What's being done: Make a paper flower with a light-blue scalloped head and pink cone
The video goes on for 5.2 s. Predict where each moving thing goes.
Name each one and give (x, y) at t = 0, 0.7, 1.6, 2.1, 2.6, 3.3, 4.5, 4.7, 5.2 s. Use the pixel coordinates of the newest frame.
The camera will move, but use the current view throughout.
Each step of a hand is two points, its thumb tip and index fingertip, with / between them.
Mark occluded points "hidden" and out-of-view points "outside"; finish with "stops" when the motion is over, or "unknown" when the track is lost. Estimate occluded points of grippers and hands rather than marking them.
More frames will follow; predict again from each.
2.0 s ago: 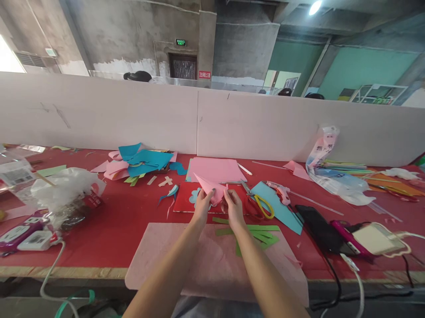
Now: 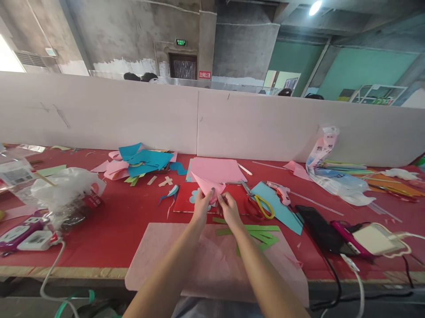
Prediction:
pink paper cone: (211, 188) (212, 186) (219, 197) (220, 196) (219, 196) (220, 200) (219, 202) (217, 201) (217, 198)
right hand: (219, 195)/(220, 202) (225, 192)/(223, 197) (228, 192)/(226, 197) (229, 190)/(224, 194) (228, 191)/(224, 196) (228, 192)/(225, 194) (225, 193)/(222, 196) (226, 192)/(222, 193) (226, 192)/(224, 190)

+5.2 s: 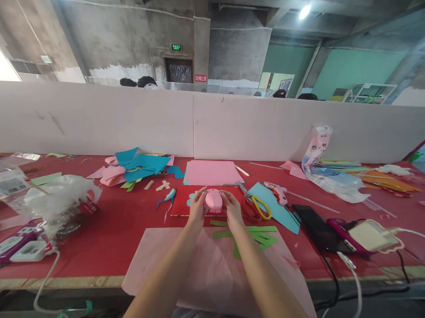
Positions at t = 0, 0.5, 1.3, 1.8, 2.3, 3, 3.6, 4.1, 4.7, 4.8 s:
pink paper cone: (214, 201) (219, 206) (213, 198) (214, 199) (214, 200) (221, 207) (220, 206) (218, 209) (217, 201) (219, 203)
left hand: (206, 192)/(206, 188) (209, 193)/(209, 188) (203, 192)/(204, 189) (205, 193)/(205, 191) (203, 191)/(207, 192) (215, 196)/(214, 200) unknown

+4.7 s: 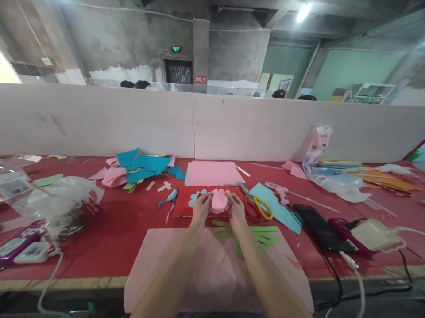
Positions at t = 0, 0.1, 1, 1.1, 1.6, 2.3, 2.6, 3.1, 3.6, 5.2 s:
pink paper cone: (219, 201) (221, 203) (219, 208) (221, 206) (225, 206) (230, 202) (229, 200) (222, 203) (216, 205) (222, 205)
left hand: (214, 195)/(214, 194) (213, 195)/(214, 195) (206, 192)/(212, 194) (210, 193)/(214, 196) (214, 195)/(213, 205) (216, 195)/(215, 203) (216, 194)/(217, 199) (213, 194)/(211, 203) (210, 194)/(211, 197) (215, 195)/(213, 202)
right hand: (229, 193)/(226, 195) (228, 193)/(226, 198) (223, 195)/(222, 199) (225, 194)/(224, 198) (225, 195)/(225, 198) (231, 192)/(224, 193) (233, 192)/(226, 192) (226, 193)/(222, 197) (222, 197)/(220, 201) (227, 192)/(222, 195)

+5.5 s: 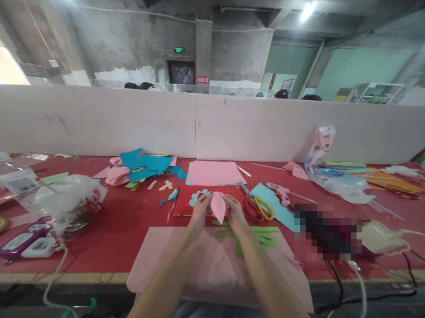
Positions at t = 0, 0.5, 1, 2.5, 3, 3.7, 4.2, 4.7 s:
pink paper cone: (218, 206) (217, 205) (217, 203) (219, 199) (218, 197) (194, 189) (180, 187) (180, 186)
right hand: (224, 197)/(222, 199) (223, 196)/(221, 199) (224, 195)/(223, 193) (229, 196)/(230, 191) (226, 197)/(228, 193) (224, 194)/(222, 192) (205, 216)/(201, 207) (208, 208)/(204, 207)

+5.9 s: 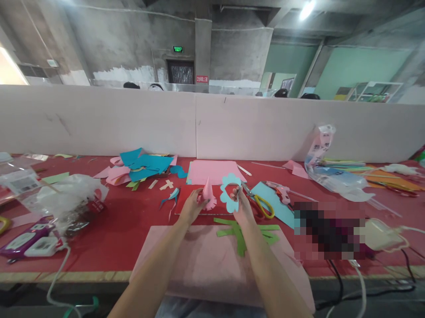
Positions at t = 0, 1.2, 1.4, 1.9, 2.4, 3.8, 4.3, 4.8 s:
light-blue scalloped paper ring: (231, 192) (233, 187) (234, 187) (233, 182) (204, 196) (211, 208) (212, 207) (209, 202)
left hand: (207, 200)/(205, 189) (206, 196)/(203, 187) (203, 193)/(200, 188) (207, 198)/(207, 191) (195, 191)/(199, 188) (210, 207)/(208, 191) (210, 210)/(206, 191) (203, 198)/(202, 186)
right hand: (241, 187)/(235, 190) (249, 188)/(243, 184) (249, 189)/(244, 183) (245, 185)/(241, 183) (213, 202)/(209, 200) (223, 201)/(219, 197) (229, 199)/(224, 197) (226, 195)/(221, 190)

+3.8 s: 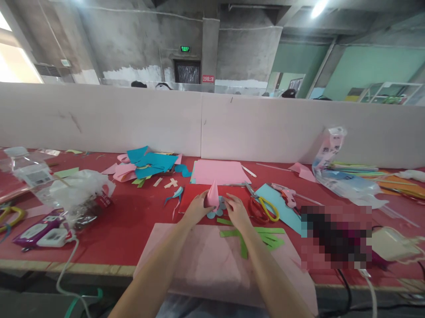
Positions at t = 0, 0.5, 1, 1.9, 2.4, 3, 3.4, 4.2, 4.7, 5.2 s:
pink paper cone: (212, 196) (212, 196) (212, 197) (212, 203) (212, 201) (212, 206) (212, 203) stops
left hand: (213, 208)/(211, 191) (213, 210)/(210, 191) (206, 198)/(206, 186) (198, 209)/(204, 200) (211, 209)/(208, 191) (207, 217)/(209, 198) (211, 203)/(208, 189) (207, 198)/(207, 188) (204, 197)/(204, 186) (204, 196)/(203, 187)
right hand: (227, 202)/(222, 198) (233, 200)/(228, 197) (230, 196)/(225, 190) (223, 210)/(221, 203) (229, 204)/(225, 203) (225, 211)/(220, 210) (224, 212)/(219, 209) (259, 211)/(257, 207) (244, 205)/(235, 207) (242, 205)/(236, 207)

